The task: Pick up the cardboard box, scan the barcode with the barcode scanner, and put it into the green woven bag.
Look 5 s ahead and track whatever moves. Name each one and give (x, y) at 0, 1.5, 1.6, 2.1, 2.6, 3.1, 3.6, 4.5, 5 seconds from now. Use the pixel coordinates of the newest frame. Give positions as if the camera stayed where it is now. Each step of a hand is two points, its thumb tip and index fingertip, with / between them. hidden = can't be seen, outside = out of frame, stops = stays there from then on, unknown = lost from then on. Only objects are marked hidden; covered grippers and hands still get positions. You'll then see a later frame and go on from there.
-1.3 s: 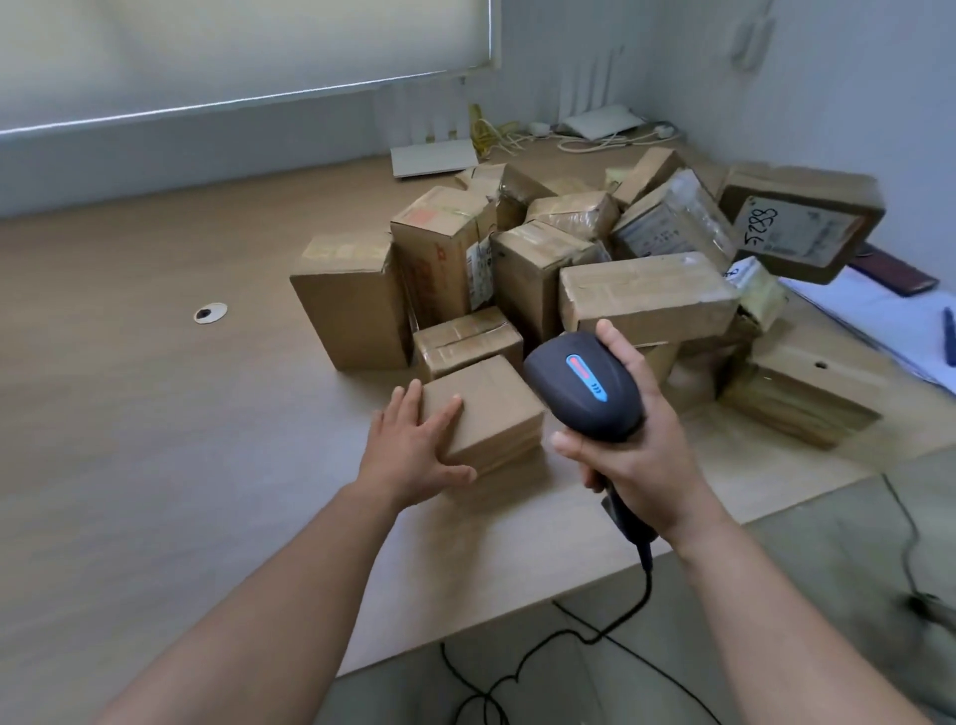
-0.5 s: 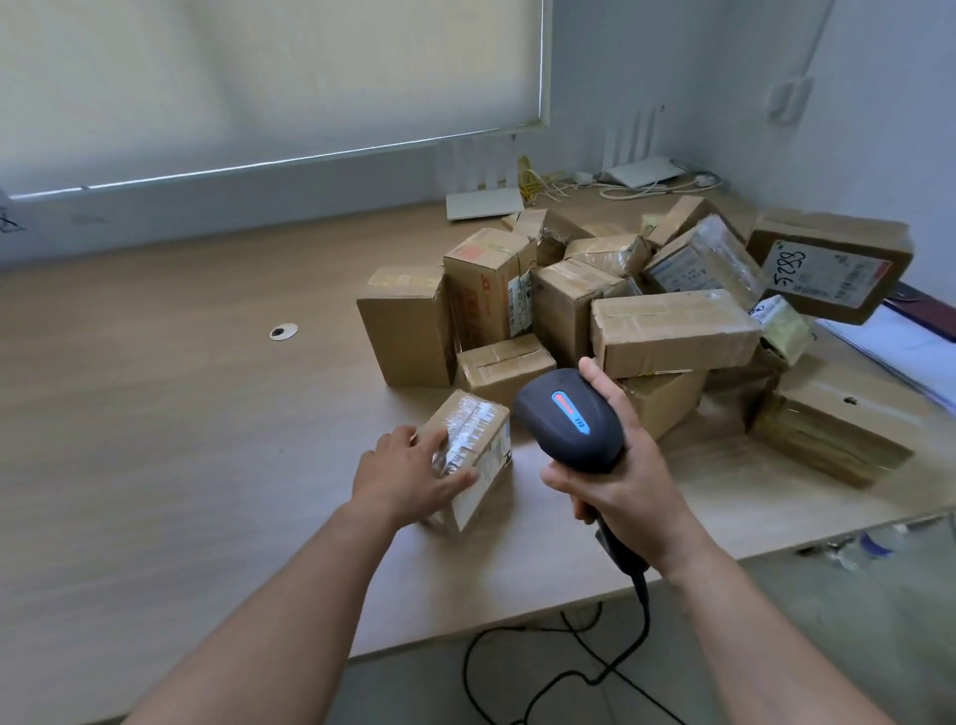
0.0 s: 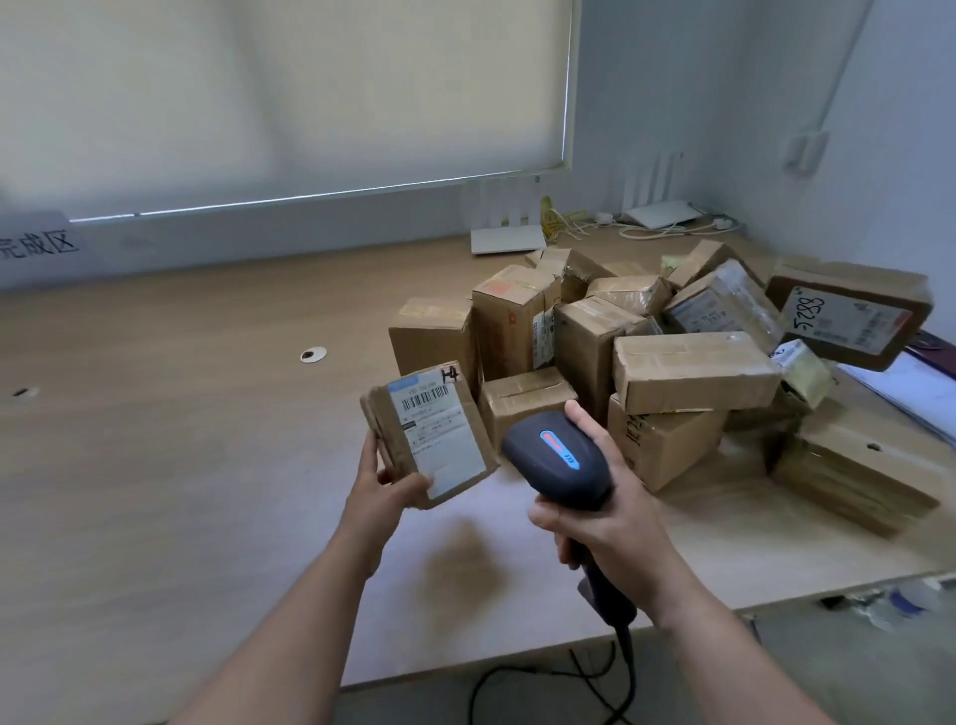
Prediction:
black barcode scanner: (562, 468) (473, 479) (459, 474) (192, 505) outside outside outside (152, 449) (429, 356)
small flat cardboard box with white label: (429, 433) (361, 453) (346, 459) (91, 514) outside hidden hidden hidden hidden
left hand: (428, 482)/(385, 420) (359, 504)/(301, 433) (342, 508)/(283, 437) (109, 571)/outside outside unknown
right hand: (525, 518)/(559, 406) (444, 545)/(457, 413) (431, 543)/(445, 406) (162, 589)/(174, 424) outside unknown

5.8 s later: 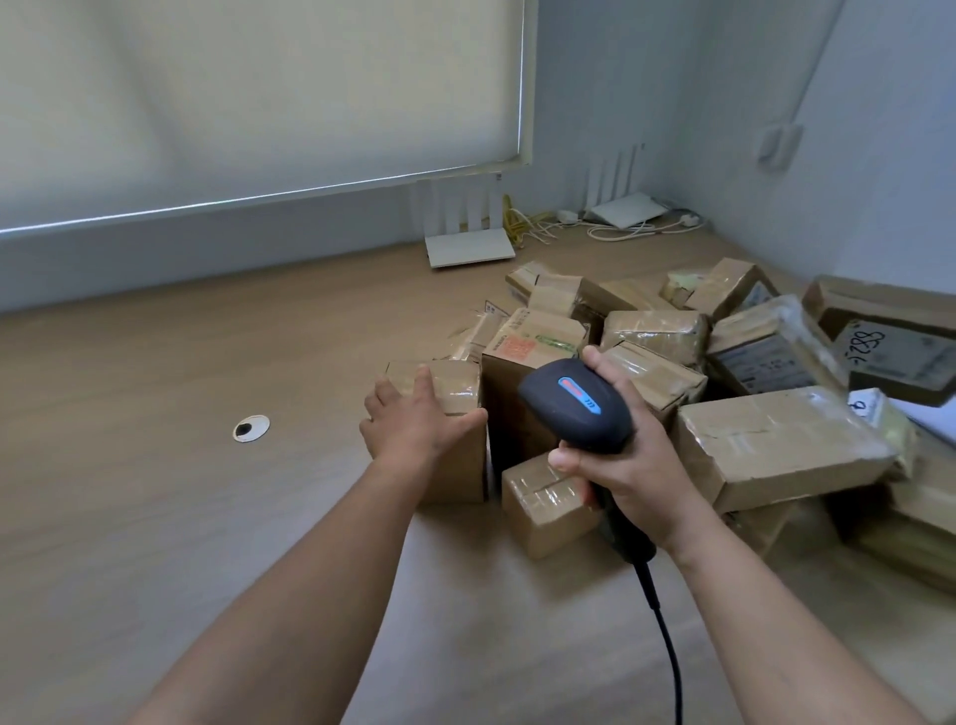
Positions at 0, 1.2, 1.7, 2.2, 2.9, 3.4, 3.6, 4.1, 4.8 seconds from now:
black barcode scanner: (580, 414) (600, 519) (629, 546) (656, 586) (618, 680) outside outside outside hidden
large cardboard box with handwritten label: (444, 431) (443, 549) (486, 590) (478, 609) (356, 554) (347, 610) (281, 685) outside hidden
left hand: (481, 408)/(419, 366) (445, 568)/(372, 531) (498, 599)/(440, 513) (490, 625)/(416, 517) (374, 622)/(264, 530) (372, 673)/(232, 577) outside/(157, 641) outside unknown
right hand: (543, 466)/(573, 354) (563, 588)/(582, 439) (596, 624)/(607, 464) (616, 686)/(625, 494) outside/(571, 563) outside/(612, 615) outside/(574, 681) outside unknown

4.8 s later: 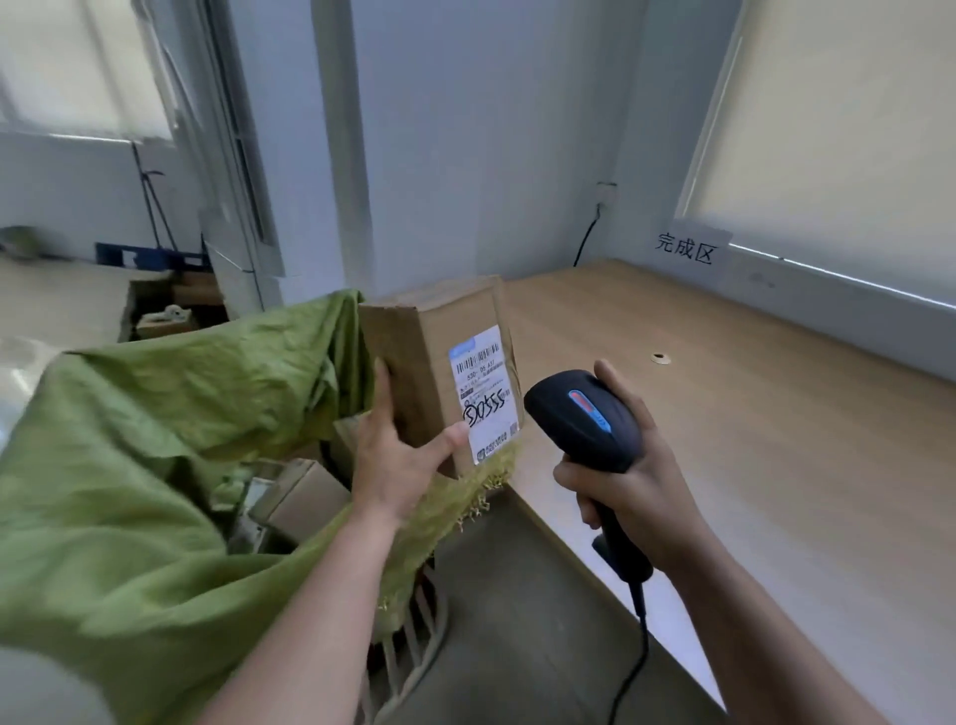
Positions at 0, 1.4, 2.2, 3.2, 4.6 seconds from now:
black barcode scanner: (587, 429) outside hidden hidden hidden
large cardboard box with handwritten label: (442, 380) (461, 495) hidden hidden hidden
left hand: (474, 419)/(380, 349) (868, 588)/(807, 479) unknown
right hand: (556, 479)/(587, 364) outside unknown

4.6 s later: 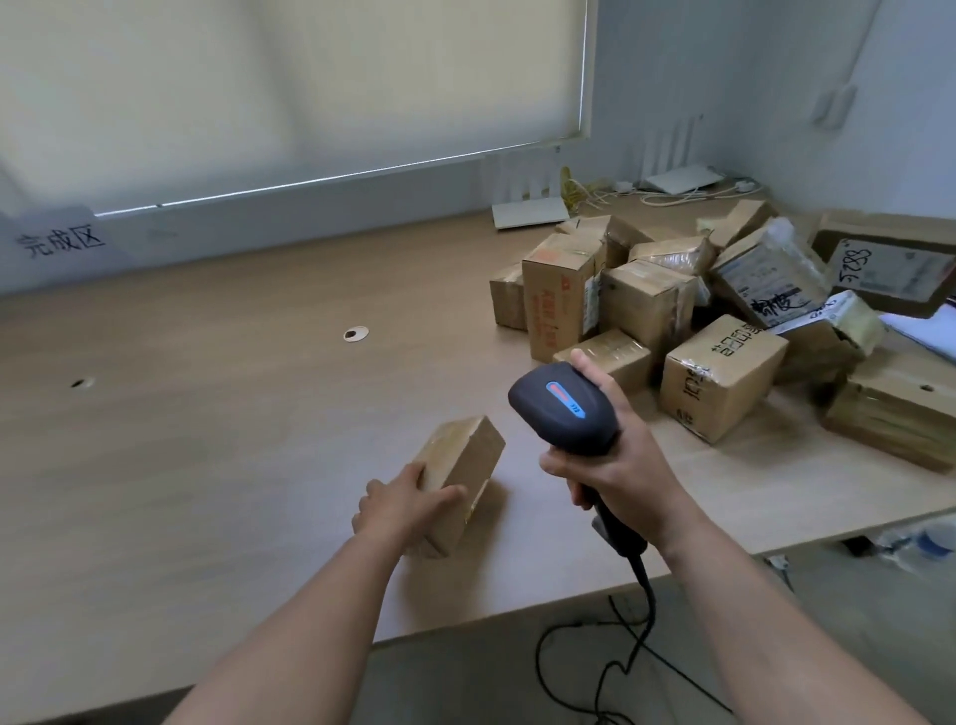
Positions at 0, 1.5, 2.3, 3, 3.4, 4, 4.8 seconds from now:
black barcode scanner: (569, 417) (350, 458) (327, 465) (237, 471) (124, 528) outside hidden
long taped cardboard box: (453, 481) (260, 407) (261, 428) (104, 458) outside outside hidden
left hand: (463, 488)/(425, 464) (272, 452)/(267, 396) (251, 431)/(262, 401) (168, 510)/(133, 467) (25, 602)/outside outside unknown
right hand: (541, 463)/(562, 353) (328, 514)/(340, 398) (308, 521)/(314, 407) (212, 534)/(221, 407) (109, 605)/(91, 451) outside unknown

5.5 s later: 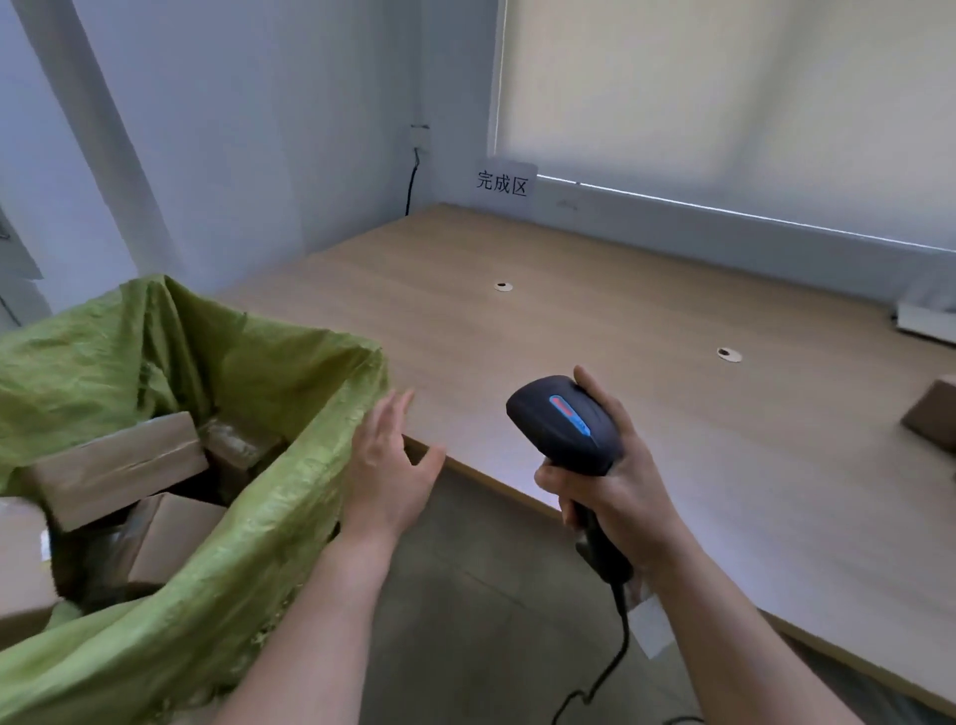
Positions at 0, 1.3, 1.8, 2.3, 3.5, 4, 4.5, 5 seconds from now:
black barcode scanner: (569, 433) outside outside outside outside outside outside outside
left hand: (439, 438)/(408, 382) outside outside outside outside outside outside outside/(947, 397)
right hand: (535, 483)/(566, 369) outside outside outside outside outside outside outside

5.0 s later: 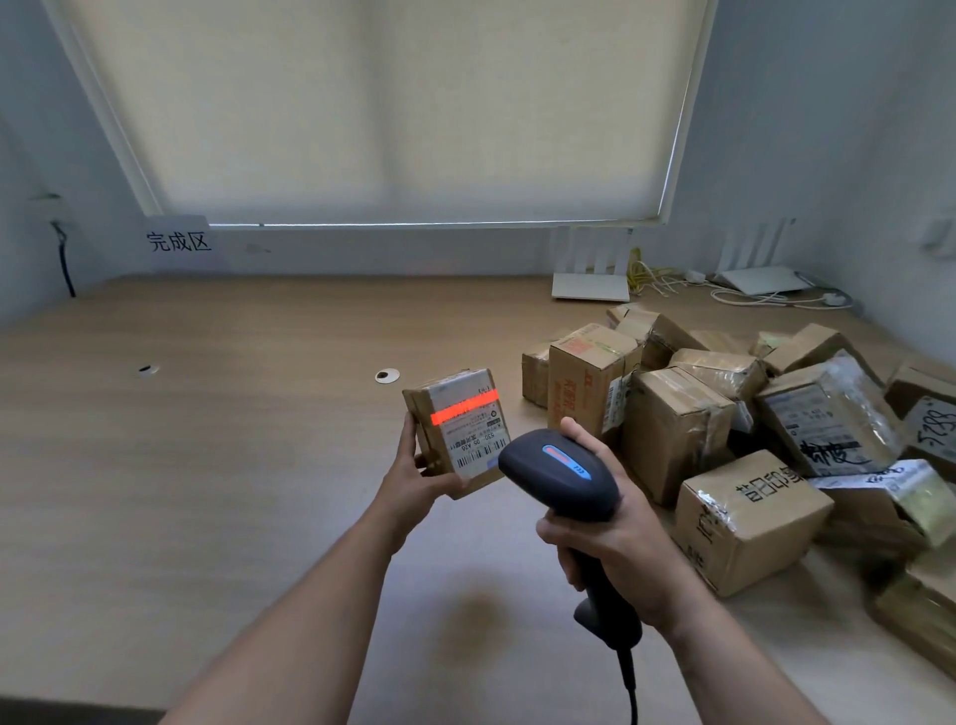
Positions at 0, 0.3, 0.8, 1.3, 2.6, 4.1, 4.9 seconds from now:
black barcode scanner: (566, 483) (563, 481) (532, 461) (380, 529) outside (410, 675) (823, 523)
small taped cardboard box: (459, 432) (459, 427) (432, 425) (249, 514) outside hidden hidden
left hand: (459, 484)/(415, 406) (461, 479)/(419, 399) (446, 471)/(391, 395) (286, 565)/(187, 487) unknown
right hand: (535, 543)/(550, 424) (533, 539)/(549, 422) (499, 506)/(532, 396) (361, 602)/(366, 453) outside outside/(388, 563) (773, 575)/(815, 442)

